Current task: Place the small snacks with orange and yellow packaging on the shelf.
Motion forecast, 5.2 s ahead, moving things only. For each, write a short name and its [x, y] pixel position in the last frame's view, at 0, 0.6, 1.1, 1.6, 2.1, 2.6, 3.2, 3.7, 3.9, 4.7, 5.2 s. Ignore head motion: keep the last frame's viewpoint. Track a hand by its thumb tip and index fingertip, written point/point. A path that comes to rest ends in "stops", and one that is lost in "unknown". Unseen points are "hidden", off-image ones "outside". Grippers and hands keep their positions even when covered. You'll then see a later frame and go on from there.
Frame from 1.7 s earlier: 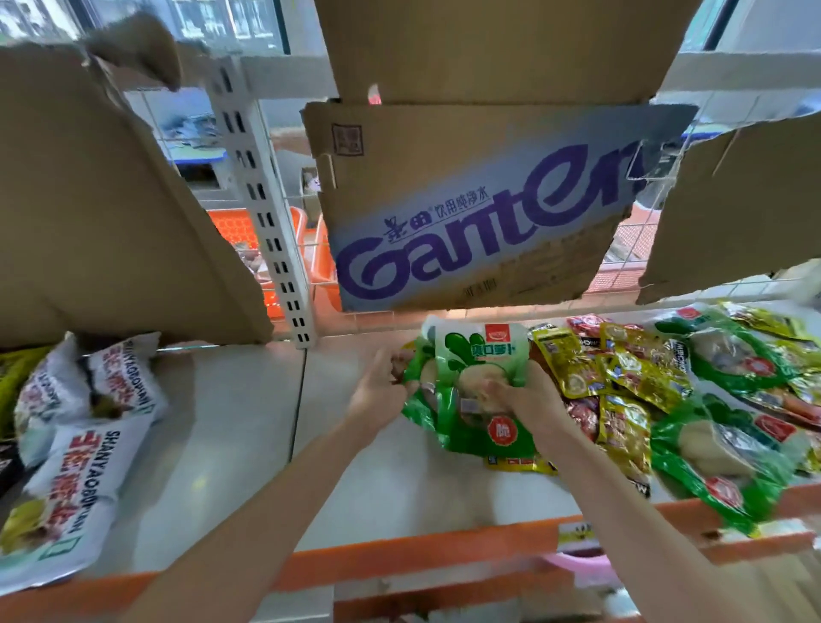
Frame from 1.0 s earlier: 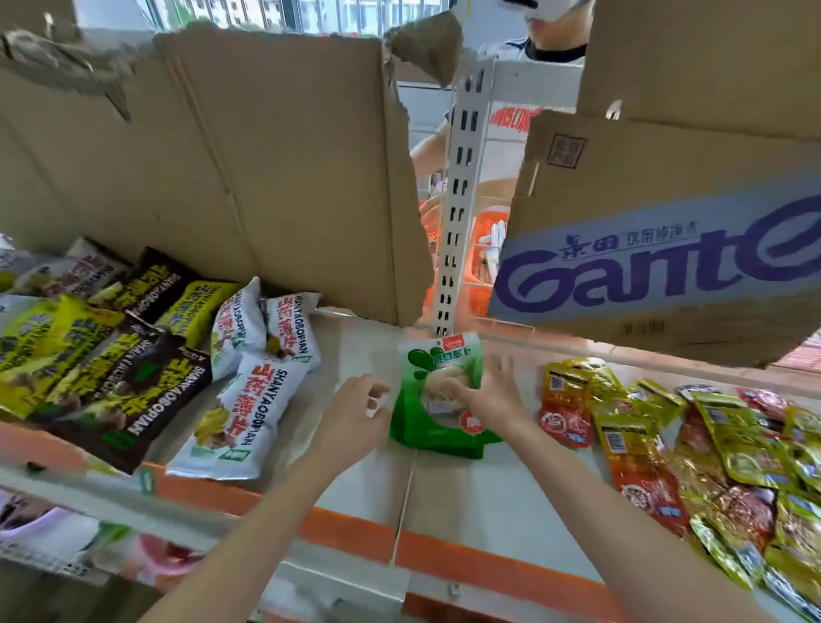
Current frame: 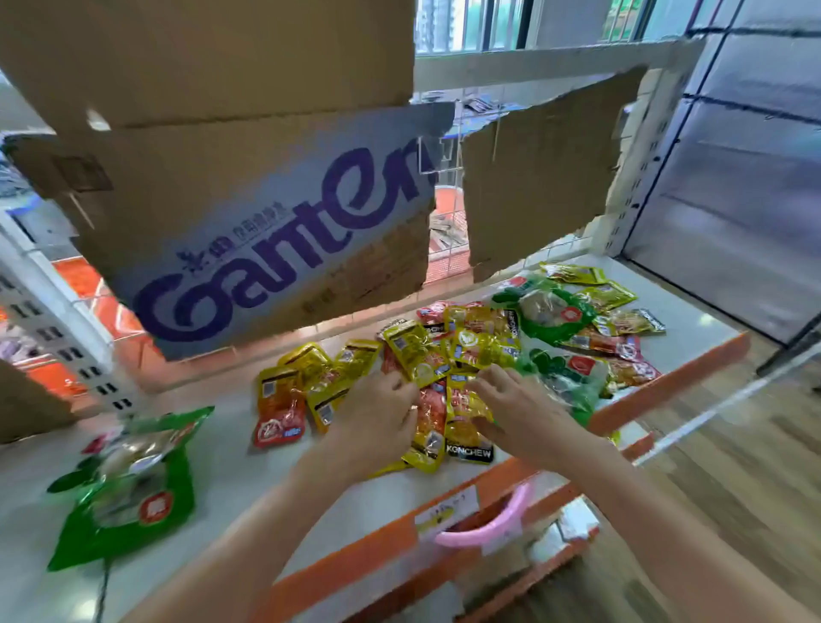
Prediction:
green radish snack pouch: [564, 383] [534, 413] [506, 377] [448, 377] [320, 444] [153, 545] [114, 573] stops
green radish snack pouch: [545, 306] [545, 306] [540, 307] [538, 280] [334, 432] [157, 527] [143, 537] stops
orange Konchew snack packet: [278, 407] [278, 407] [278, 407] [278, 407] [278, 407] [278, 407] [278, 407] [290, 389] [298, 404] [294, 457] [295, 456]
orange Konchew snack packet: [350, 425] [350, 425] [350, 425] [350, 425] [350, 425] [350, 425] [350, 425] [352, 419] [357, 404] [392, 409] [393, 436]
left hand: [416, 406]/[406, 410] [563, 401]/[519, 359] [540, 365]/[523, 351] [457, 362]/[453, 356] [327, 433]/[290, 408] [134, 536]/[25, 514] [278, 465]/[268, 427] [318, 400]/[284, 386] [306, 413]/[292, 395] [271, 459]/[287, 454] [273, 459]/[288, 454]
right hand: [468, 415]/[462, 379] [584, 360]/[588, 332] [547, 323]/[575, 289] [552, 297]/[563, 297] [362, 440]/[368, 413] [275, 514]/[276, 495] [340, 486]/[339, 479] [343, 432]/[373, 384] [365, 419]/[379, 378] [404, 413]/[402, 400] [424, 410]/[400, 385]

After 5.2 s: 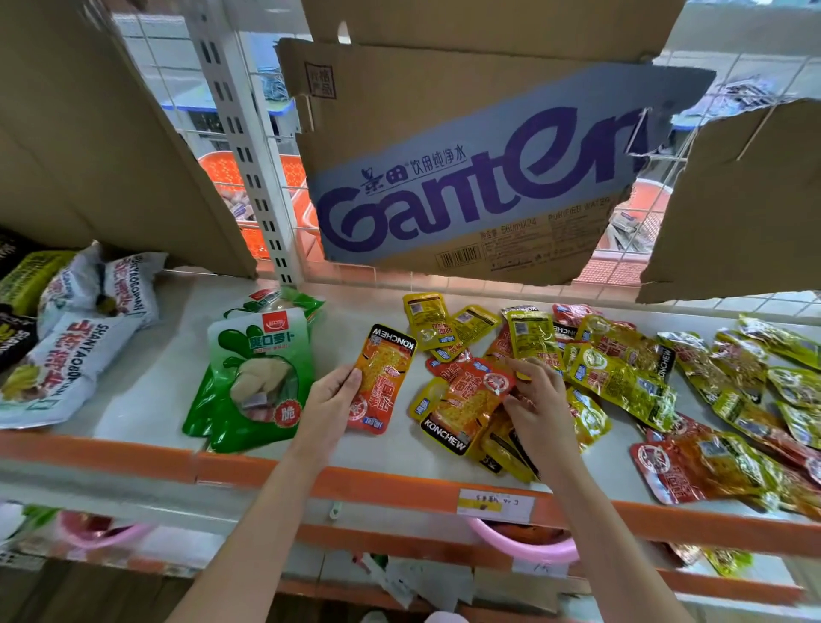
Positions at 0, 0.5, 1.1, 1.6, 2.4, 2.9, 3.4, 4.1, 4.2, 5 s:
orange Konchew snack packet: [380, 379] [378, 380] [369, 381] [367, 339] [355, 332] stops
orange Konchew snack packet: [467, 405] [462, 406] [478, 404] [477, 404] [391, 337] stops
yellow Konchew snack packet: [430, 321] [430, 321] [430, 321] [430, 321] [430, 321] [430, 321] [460, 325] [419, 396] [416, 392] [413, 391]
yellow Konchew snack packet: [467, 329] [467, 329] [467, 329] [467, 329] [467, 329] [468, 325] [489, 328] [488, 402] [487, 401] [492, 392]
left hand: [362, 372]/[374, 374] [379, 389]/[381, 370] [376, 403]/[369, 365] [369, 337]/[354, 298] [368, 356]/[366, 347] [427, 323]/[413, 307] [460, 342]/[437, 321] [419, 387]/[431, 388] [415, 383]/[425, 376] [418, 408]/[395, 375]
right hand: [510, 400]/[496, 365] [445, 399]/[506, 357] [471, 409]/[484, 414] [469, 408]/[481, 406] [398, 342]/[426, 333] [468, 314]/[495, 324] [486, 329]/[488, 342] [484, 408]/[500, 397] [484, 410]/[504, 381] [496, 395]/[505, 390]

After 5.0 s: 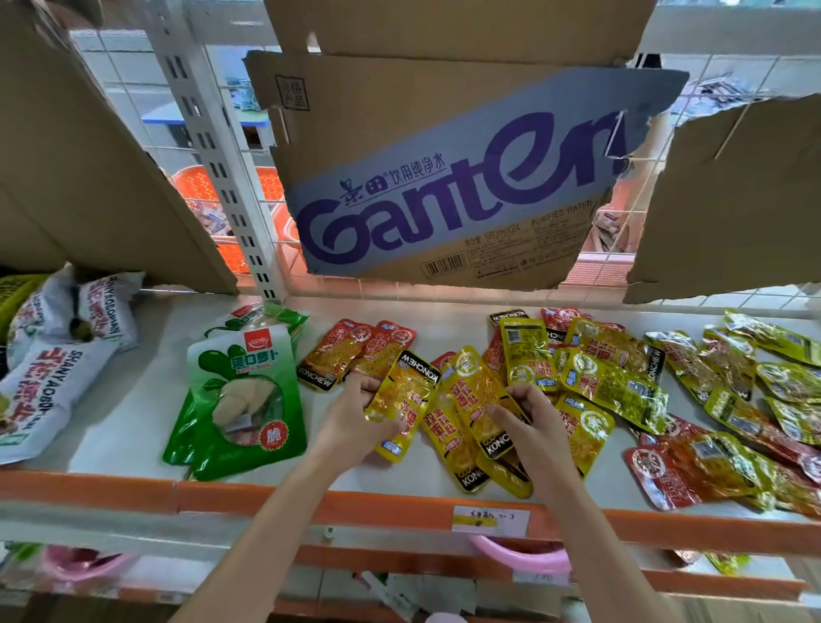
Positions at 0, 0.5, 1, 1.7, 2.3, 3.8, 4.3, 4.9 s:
yellow Konchew snack packet: [402, 405] [358, 426] [329, 434] stops
yellow Konchew snack packet: [482, 402] [458, 379] [371, 428] stops
yellow Konchew snack packet: [453, 439] [453, 439] [453, 439] [451, 424] [436, 408] [402, 351] stops
orange Konchew snack packet: [445, 365] [445, 365] [445, 365] [453, 373] [518, 395] [443, 347] stops
orange Konchew snack packet: hidden hidden hidden hidden hidden [498, 359] [511, 360] [479, 403]
yellow Konchew snack packet: [529, 355] [529, 355] [529, 355] [529, 355] hidden [532, 364] [589, 381] [577, 389]
left hand: [407, 423]/[382, 389] [362, 379]/[354, 369] [330, 398]/[334, 379] [463, 417]/[417, 390] [437, 413]/[419, 377] [509, 382]/[485, 353] [527, 368]/[500, 352] [495, 411]/[486, 377]
right hand: [486, 406]/[494, 400] [449, 399]/[460, 371] [372, 430]/[394, 399] [468, 389]/[483, 381] [530, 402]/[532, 401] [523, 369]/[561, 352] [568, 389]/[609, 401] [558, 406]/[575, 404]

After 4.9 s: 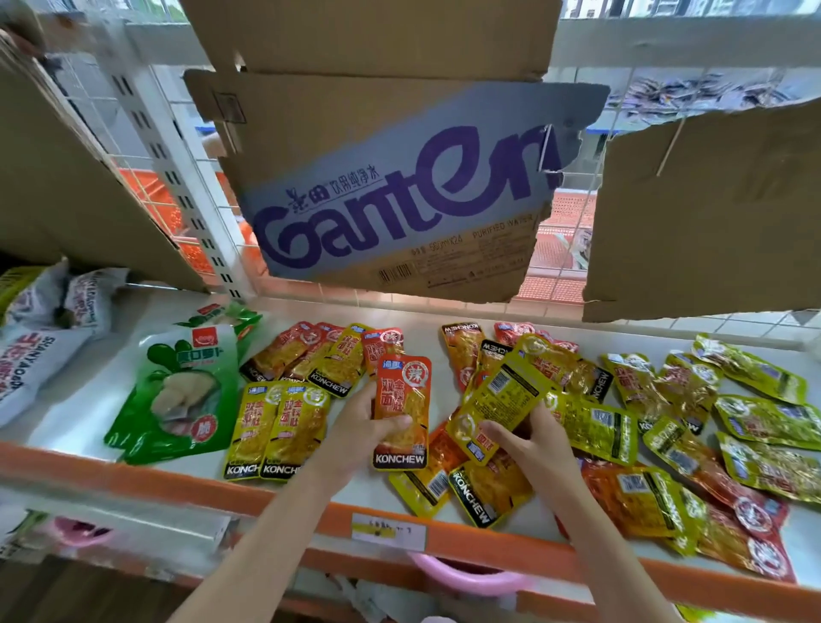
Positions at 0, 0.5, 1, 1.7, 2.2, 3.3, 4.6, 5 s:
orange Konchew snack packet: [402, 412] [366, 418] [339, 413] [320, 422] stops
yellow Konchew snack packet: [499, 406] [407, 428] [377, 428] [364, 437] stops
orange Konchew snack packet: [430, 473] [430, 473] [430, 473] [430, 473] [440, 451] [395, 425] [411, 425] [409, 433]
yellow Konchew snack packet: [491, 486] hidden hidden hidden [499, 480] [460, 425] [473, 435] [458, 450]
left hand: [412, 421]/[409, 387] [396, 427]/[379, 390] [358, 416]/[337, 382] [406, 418]/[394, 377] [461, 446]/[446, 422] [420, 410]/[442, 418] [423, 414]/[417, 383] [418, 425]/[398, 384]
right hand: [476, 421]/[500, 421] [438, 431]/[408, 413] [409, 412]/[399, 396] [465, 447]/[474, 426] [487, 471]/[537, 427] [479, 419]/[482, 409] [464, 448]/[484, 440] [453, 450]/[484, 452]

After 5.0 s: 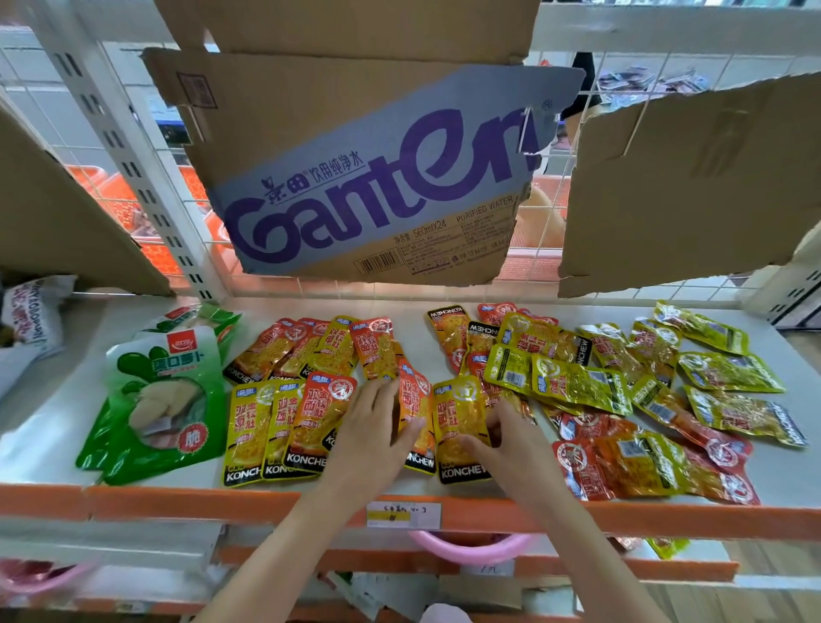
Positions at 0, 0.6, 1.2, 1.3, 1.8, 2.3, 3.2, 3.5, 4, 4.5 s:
orange Konchew snack packet: [416, 417] [418, 437] stops
orange Konchew snack packet: [450, 335] [450, 335] [453, 331] [455, 332] [468, 303] [454, 367] [438, 406] [448, 401] [421, 330] [419, 347]
yellow Konchew snack packet: [482, 344] [482, 344] [482, 344] [482, 344] [547, 361] [536, 367] [544, 364] [512, 387] [485, 330] [483, 345]
yellow Konchew snack packet: [545, 340] [545, 340] [545, 340] [545, 340] [545, 340] [545, 340] [545, 340] [545, 340] [545, 340] [615, 335]
left hand: [425, 408]/[398, 371] [394, 400]/[395, 369] [465, 333]/[428, 322] [476, 330]/[427, 318] [469, 307]/[449, 296] [467, 389]/[450, 356] [435, 357]/[432, 358] [433, 350]/[432, 350] [423, 323]/[407, 293] [484, 338]/[482, 320]
right hand: [458, 429]/[488, 427] [484, 378]/[478, 366] [552, 359]/[556, 339] [539, 349]/[549, 336] [525, 356]/[570, 329] [528, 379]/[543, 367] [523, 386]/[526, 356] [502, 398]/[502, 368] [479, 348]/[494, 314] [561, 343]/[568, 337]

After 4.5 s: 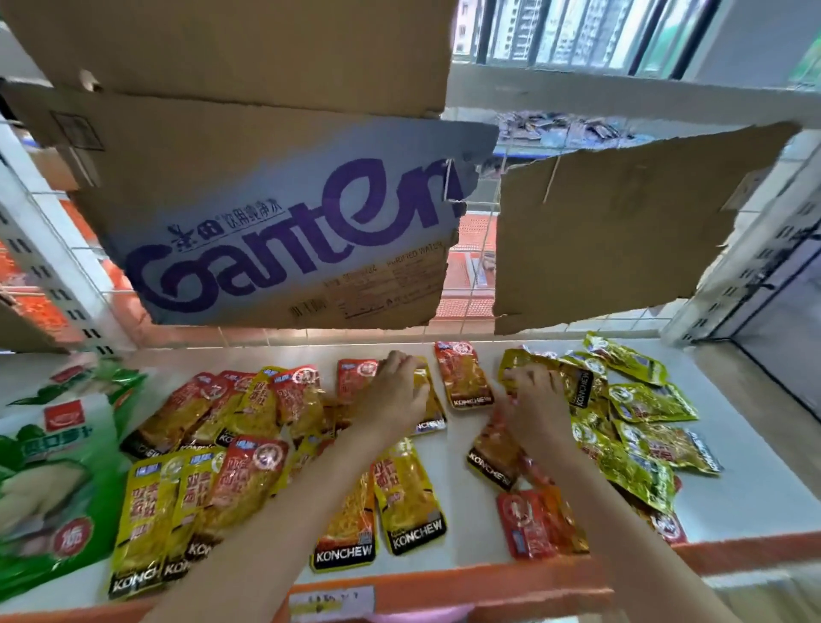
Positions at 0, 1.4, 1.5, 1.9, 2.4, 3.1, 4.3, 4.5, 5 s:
yellow Konchew snack packet: [421, 396] [444, 391] stops
orange Konchew snack packet: [463, 375] [475, 469] [471, 484] [482, 496] [491, 493] stops
yellow Konchew snack packet: [549, 378] [544, 486] [540, 493] [572, 508] stops
orange Konchew snack packet: [498, 450] [498, 450] [498, 450] [498, 450] [503, 441] [472, 430] [446, 396] [441, 385] [445, 387]
yellow Konchew snack packet: hidden hidden hidden hidden [627, 484] [554, 433] [507, 410] [496, 386] [497, 382]
orange Konchew snack packet: [541, 522] [541, 522] [541, 522] [541, 522] [541, 522] [541, 522] [541, 522] [541, 522] [569, 520]
left hand: [423, 384]/[421, 364] [467, 449]/[468, 455] [462, 461]/[455, 472] [479, 446]/[459, 417] [555, 428]/[517, 413] [513, 421]/[488, 405] [466, 407]/[436, 365] [454, 393]/[420, 347] [584, 525]/[551, 466]
right hand: [500, 385]/[507, 377] [501, 457]/[504, 472] [495, 464]/[512, 475] [543, 455]/[558, 442] [602, 456]/[635, 435] [552, 438]/[547, 413] [504, 415]/[514, 409] [496, 390]/[491, 378] [581, 454]/[598, 411]

